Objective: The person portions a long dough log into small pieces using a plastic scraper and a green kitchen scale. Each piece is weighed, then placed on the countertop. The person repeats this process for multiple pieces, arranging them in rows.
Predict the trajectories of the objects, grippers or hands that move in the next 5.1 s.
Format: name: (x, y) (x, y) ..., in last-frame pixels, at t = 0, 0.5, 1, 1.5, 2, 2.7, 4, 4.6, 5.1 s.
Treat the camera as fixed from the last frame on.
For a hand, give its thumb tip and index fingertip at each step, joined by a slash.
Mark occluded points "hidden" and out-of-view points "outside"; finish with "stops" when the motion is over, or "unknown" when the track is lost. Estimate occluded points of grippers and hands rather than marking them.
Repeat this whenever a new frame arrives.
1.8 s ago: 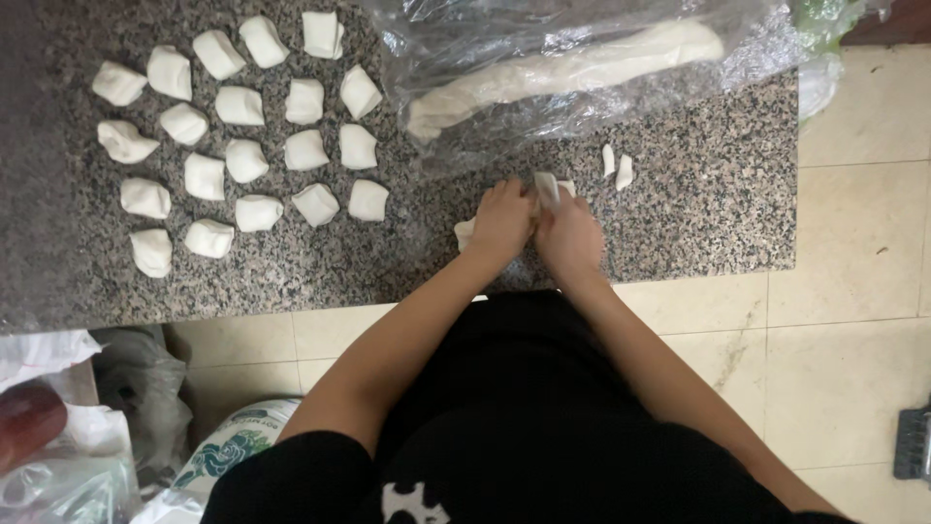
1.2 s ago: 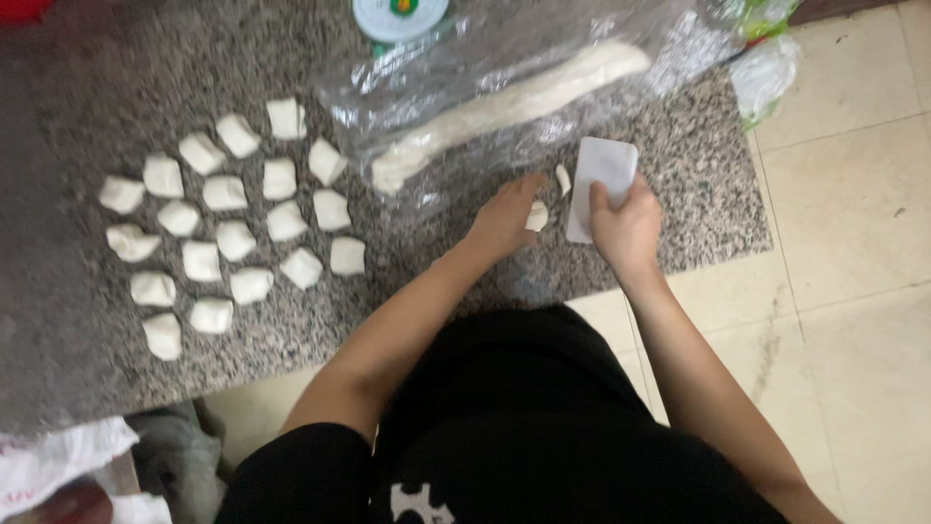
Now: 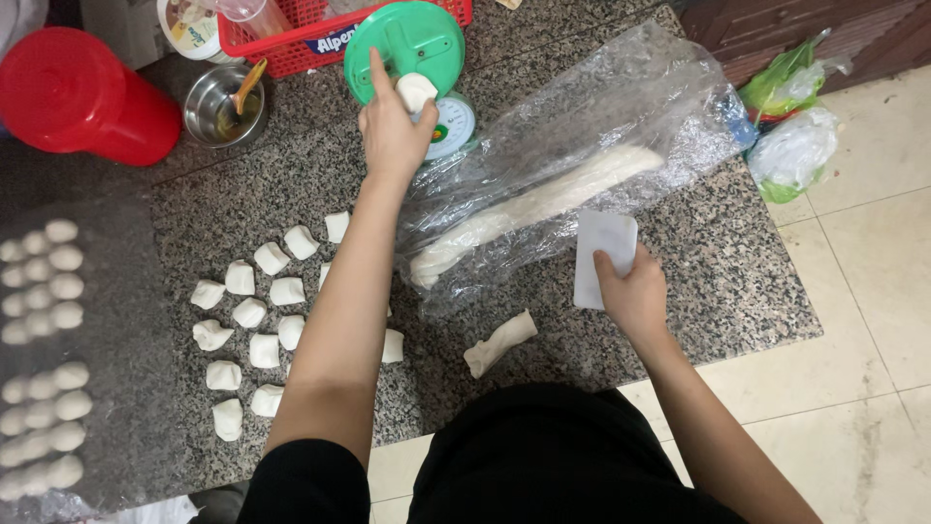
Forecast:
white plastic scraper: (604, 259) (598, 275) (568, 251) (536, 250) (516, 275) (515, 294) (574, 264) (572, 269) (663, 265)
white dough piece: (416, 92) (558, 269) (561, 265) (296, 250) (167, 281) stops
white dough piece: hidden hidden hidden hidden hidden (507, 292) (398, 86) (395, 85) (452, 104)
left hand: (431, 106)/(366, 49) (571, 280)/(558, 252) (563, 283)/(560, 259) (311, 249)/(274, 249) (261, 284)/(244, 278) (514, 306)/(505, 280) (408, 98)/(361, 51) (399, 89)/(358, 57) (461, 130)/(450, 94)
right hand: (599, 254)/(610, 249) (594, 271)/(607, 263) (573, 271)/(578, 253) (529, 256)/(547, 248) (509, 278)/(523, 260) (515, 296)/(523, 277) (567, 264)/(578, 254) (568, 268)/(580, 256) (657, 259)/(670, 252)

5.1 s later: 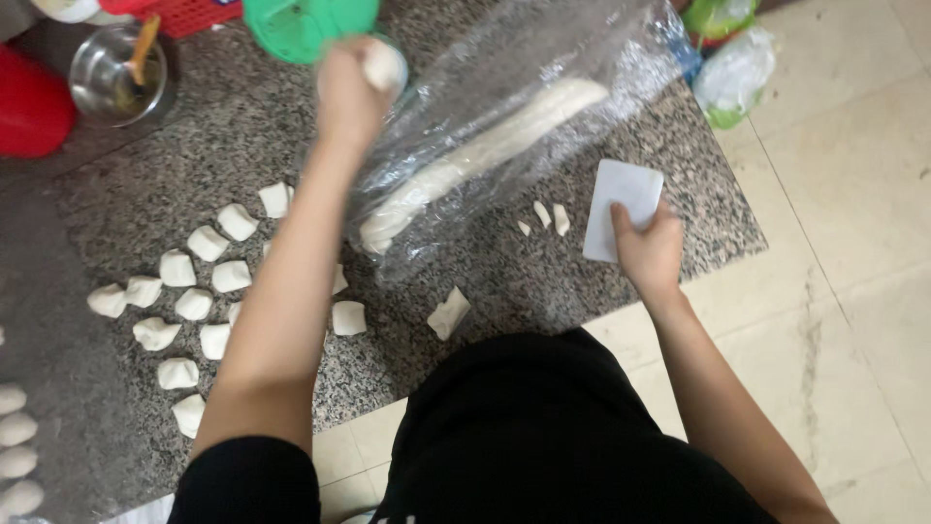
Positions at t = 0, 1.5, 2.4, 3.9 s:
white plastic scraper: (621, 211) (620, 210) (529, 206) (435, 243)
white dough piece: (381, 65) (572, 224) (309, 42) outside
left hand: (396, 93)/(378, 54) (547, 230)/(552, 212) (333, 55)/(284, 18) (17, 346)/outside
right hand: (614, 206)/(626, 197) (614, 206)/(624, 199) (522, 205)/(529, 195) (426, 243)/(435, 229)

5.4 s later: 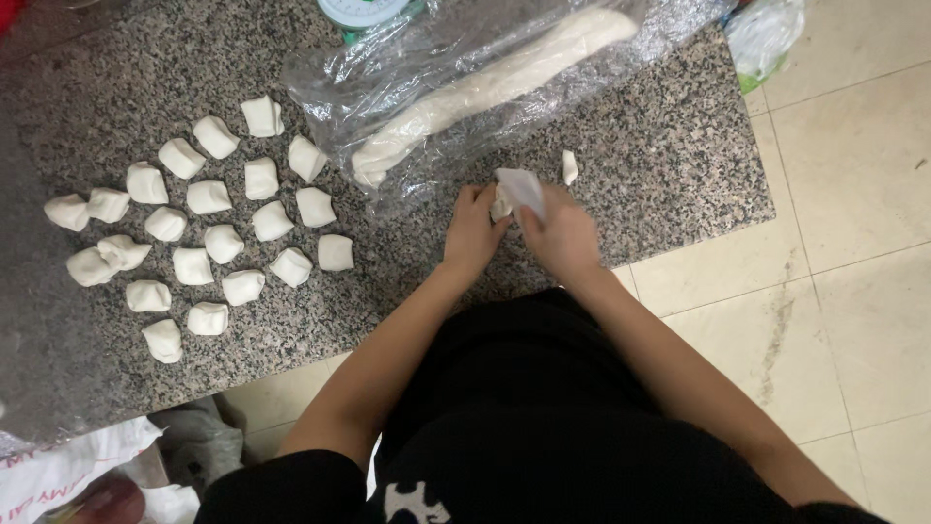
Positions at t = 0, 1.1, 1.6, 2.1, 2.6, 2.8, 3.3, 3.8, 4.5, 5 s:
white plastic scraper: (521, 195) (597, 175) (586, 158) (677, 161) (640, 164) (591, 156) (555, 161) (577, 160) (543, 195) (534, 181)
short dough strip: (500, 204) outside outside stops
small dough scrap: (570, 166) (570, 166) (570, 166) (580, 192) outside outside outside (484, 87) (525, 194) (405, 69)
left hand: (507, 223)/(492, 186) outside (459, 140)/(468, 109) (570, 201)/(593, 176) (439, 23)/outside outside outside (489, 107)/(479, 79) (527, 208)/(524, 186) (421, 97)/(406, 57)
right hand: (528, 209)/(541, 186) (591, 170)/(602, 160) (580, 154)/(590, 147) (675, 155)/(684, 148) (635, 158)/(642, 153) (586, 154)/(591, 146) (549, 158)/(553, 146) (571, 158)/(586, 140) (544, 199)/(556, 175) (532, 176)/(545, 154)

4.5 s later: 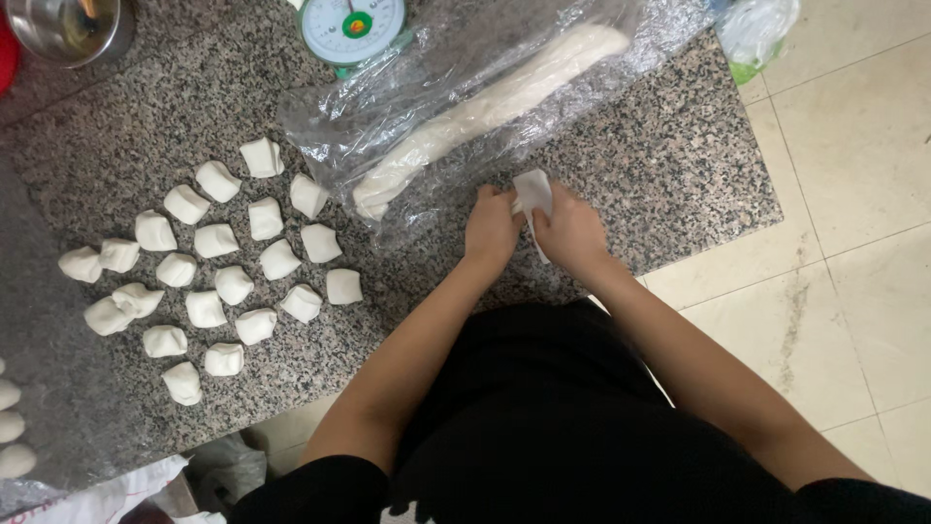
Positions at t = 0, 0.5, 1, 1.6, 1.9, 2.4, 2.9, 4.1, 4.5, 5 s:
white plastic scraper: (534, 205) (523, 193) (509, 162) (516, 178) (519, 172) (404, 214) (391, 236) (387, 189) (379, 189) (422, 249)
short dough strip: outside outside outside (301, 2) outside (268, 315) (136, 319) (115, 357) stops
white dough piece: hidden hidden hidden hidden hidden hidden hidden (351, 184) (314, 159) (244, 113)
small dough scrap: (516, 205) (378, 94) outside outside hidden hidden hidden hidden hidden hidden
clear crinkled plastic wrap: (487, 95) (487, 95) (487, 95) (487, 95) (487, 95) (487, 95) (487, 95) (496, 38) (505, 53) (505, 53)
left hand: (521, 219)/(516, 197) (404, 121)/(386, 84) outside outside outside (216, 308)/(251, 292) (128, 317)/(139, 328) (339, 172)/(327, 138) (373, 204)/(361, 181) (277, 137)/(222, 98)
right hand: (534, 209)/(546, 185) (520, 189)/(532, 166) (502, 161)/(509, 145) (509, 174)/(518, 159) (513, 172)/(524, 163) (393, 217)/(406, 200) (382, 236)/(388, 220) (377, 187)/(395, 180) (374, 181)/(369, 163) (423, 253)/(426, 225)

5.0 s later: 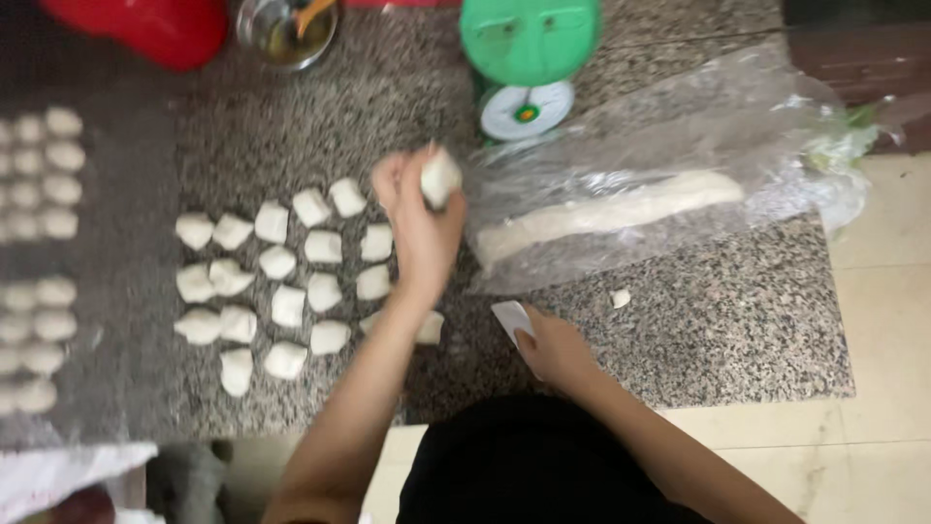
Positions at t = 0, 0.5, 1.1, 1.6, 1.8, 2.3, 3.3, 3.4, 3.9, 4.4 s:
white plastic scraper: (515, 327) (621, 300) (649, 302) (754, 305) (757, 303) (709, 282) (667, 289) (637, 304) (610, 300) (573, 306)
white dough piece: (441, 178) (522, 85) (525, 87) (622, 283) (641, 314) (553, 84) (542, 72) (544, 66) (422, 318) (391, 331)
left hand: (454, 202)/(432, 162) (521, 103)/(512, 46) (530, 107)/(520, 38) (620, 302)/(622, 263) (637, 333)/(646, 302) (552, 104)/(543, 41) (555, 79)/(536, 41) (554, 79)/(541, 48) (391, 295)/(410, 297) (373, 318)/(394, 304)
right hand: (518, 332)/(524, 307) (591, 292)/(596, 271) (622, 293)/(622, 281) (732, 289)/(740, 283) (735, 291)/(745, 285) (679, 266)/(683, 258) (637, 273)/(642, 264) (617, 288)/(629, 274) (610, 290)/(646, 259) (381, 334)/(381, 310)

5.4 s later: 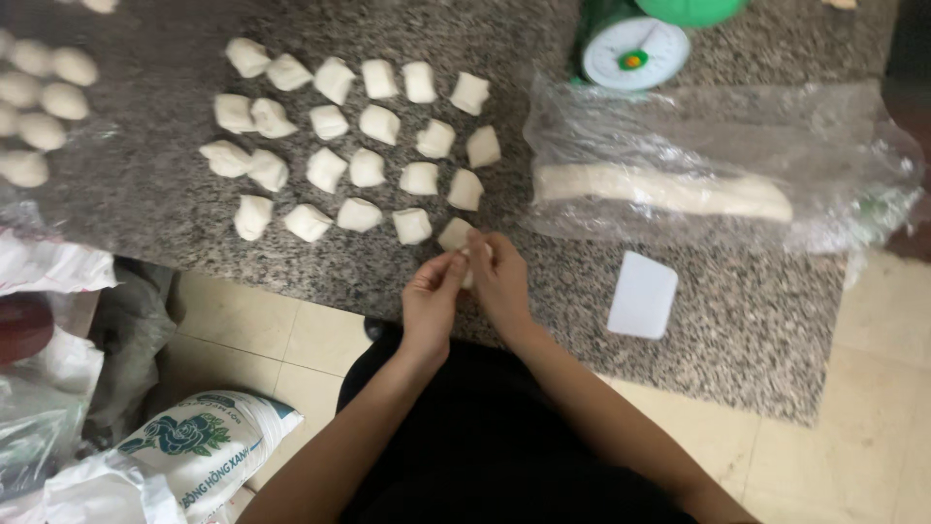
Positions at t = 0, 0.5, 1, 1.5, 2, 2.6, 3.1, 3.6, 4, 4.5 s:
white dough piece: (467, 266) (368, 230) (271, 216) (277, 162) (254, 149) hidden hidden hidden hidden (208, 55)
translucent plastic sheet: (87, 109) (87, 109) (87, 109) (148, 73) (141, 67) (127, 79) stops
left hand: (457, 261)/(467, 255) (349, 240)/(373, 241) (236, 192)/(262, 201) (249, 166)/(247, 136) (67, 113)/(79, 116) (10, 72)/(12, 44) (66, 37)/outside (58, 32)/outside (64, 30)/outside (62, 42)/outside
right hand: (477, 232)/(471, 244) (377, 211)/(387, 191) (266, 203)/(276, 193) (296, 152)/(280, 139) (247, 151)/(277, 126) (183, 134)/(181, 106) (172, 120)/(182, 96) (162, 106)/(154, 79) (183, 94)/(181, 78) (198, 57)/(206, 25)

